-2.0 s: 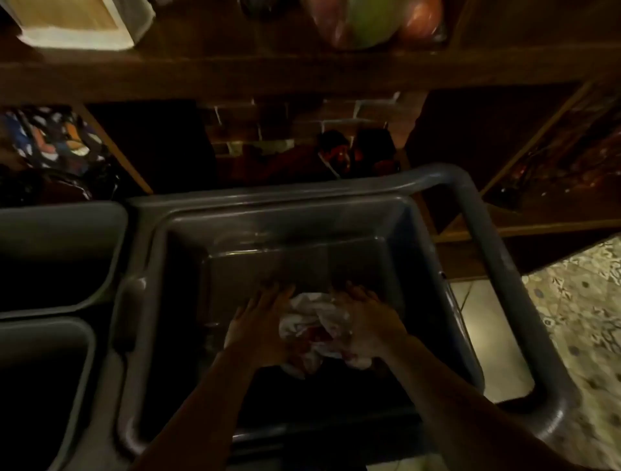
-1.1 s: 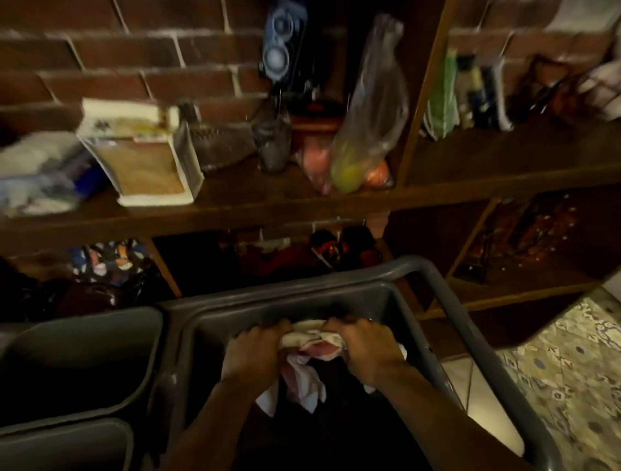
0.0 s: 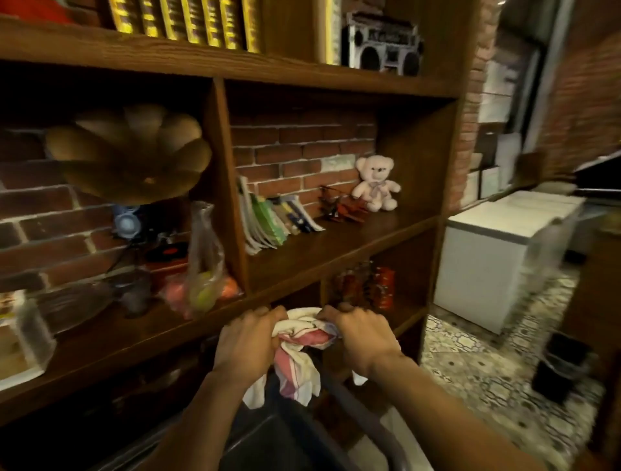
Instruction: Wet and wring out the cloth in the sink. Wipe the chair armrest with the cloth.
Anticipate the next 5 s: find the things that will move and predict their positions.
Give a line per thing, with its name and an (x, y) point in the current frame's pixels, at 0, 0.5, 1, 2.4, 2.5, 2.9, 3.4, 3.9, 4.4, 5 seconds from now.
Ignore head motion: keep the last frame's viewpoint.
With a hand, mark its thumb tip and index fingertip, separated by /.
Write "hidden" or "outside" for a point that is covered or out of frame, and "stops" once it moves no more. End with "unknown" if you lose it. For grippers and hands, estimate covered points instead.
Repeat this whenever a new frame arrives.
white cloth with pink stripes: (303, 348) (545, 353) outside outside outside outside outside outside outside outside
left hand: (284, 331)/(289, 313) (525, 334)/(536, 321) outside outside outside outside outside outside outside outside
right hand: (334, 342)/(317, 308) (592, 359)/(571, 327) outside outside outside outside outside outside outside outside

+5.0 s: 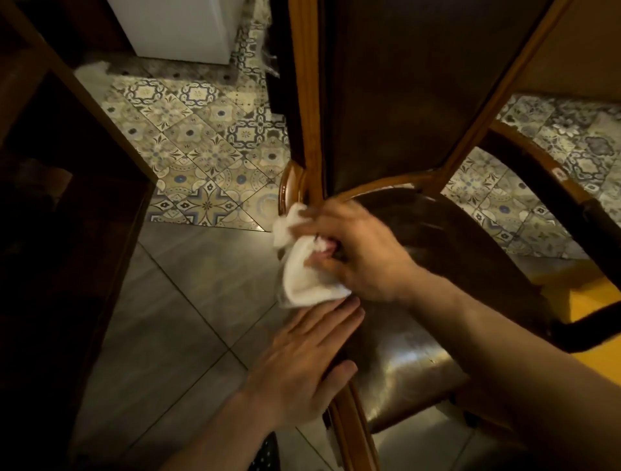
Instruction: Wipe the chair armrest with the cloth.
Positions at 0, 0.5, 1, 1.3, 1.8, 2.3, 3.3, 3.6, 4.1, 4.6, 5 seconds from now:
white cloth with pink stripes: (310, 260) (281, 211) (297, 248) (309, 271) (307, 284) (408, 265) outside outside outside (598, 165) (589, 189)
left hand: (355, 359)/(364, 308) (355, 364)/(361, 308) (357, 366)/(364, 312) (359, 382)/(362, 317) (329, 327)/(319, 284) (377, 277)/(417, 216) outside outside outside (577, 125)/(575, 107) (556, 144)/(553, 124)
right hand: (309, 260)/(296, 227) (275, 207)/(273, 183) (293, 250)/(280, 226) (311, 275)/(295, 247) (315, 294)/(293, 248) (403, 284)/(420, 228) outside outside outside (592, 160)/(593, 123) (571, 192)/(569, 164)

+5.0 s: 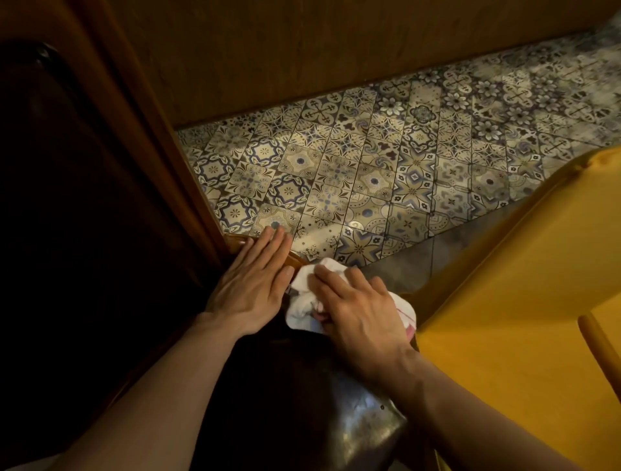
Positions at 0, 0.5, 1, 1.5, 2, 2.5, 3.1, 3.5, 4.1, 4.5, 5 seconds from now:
white cloth with pink stripes: (340, 303) (365, 325) (334, 297) (416, 319) (477, 409) (520, 459) (478, 413) (495, 431) outside hidden hidden
left hand: (288, 264)/(287, 229) (285, 264)/(286, 229) (284, 264)/(286, 230) (362, 302)/(361, 262) (383, 391)/(415, 318) (409, 371)/(418, 320) (414, 366)/(410, 320) (413, 365)/(414, 318) outside unknown
right hand: (322, 316)/(314, 277) (343, 337)/(335, 296) (302, 291)/(298, 262) (419, 341)/(420, 292) (443, 427)/(434, 370) outside/(495, 425) (443, 422)/(440, 375) (463, 451)/(456, 397) outside unknown

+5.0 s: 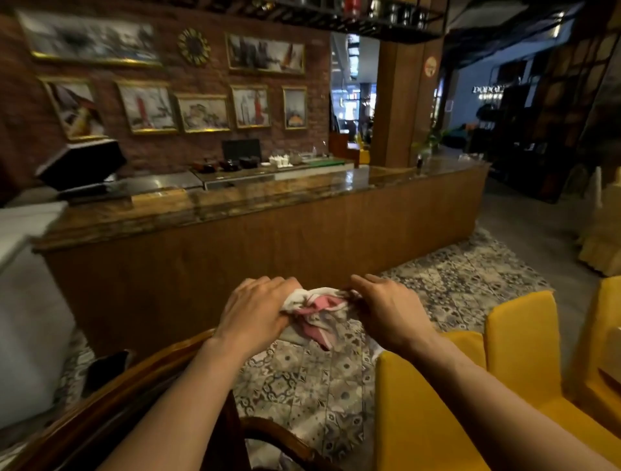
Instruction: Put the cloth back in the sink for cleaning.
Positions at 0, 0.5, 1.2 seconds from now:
white cloth with pink stripes: (320, 313) (196, 349) hidden
left hand: (300, 310)/(304, 290) (157, 370)/(158, 337) unknown
right hand: (350, 302)/(345, 288) (239, 318)/(232, 304) unknown

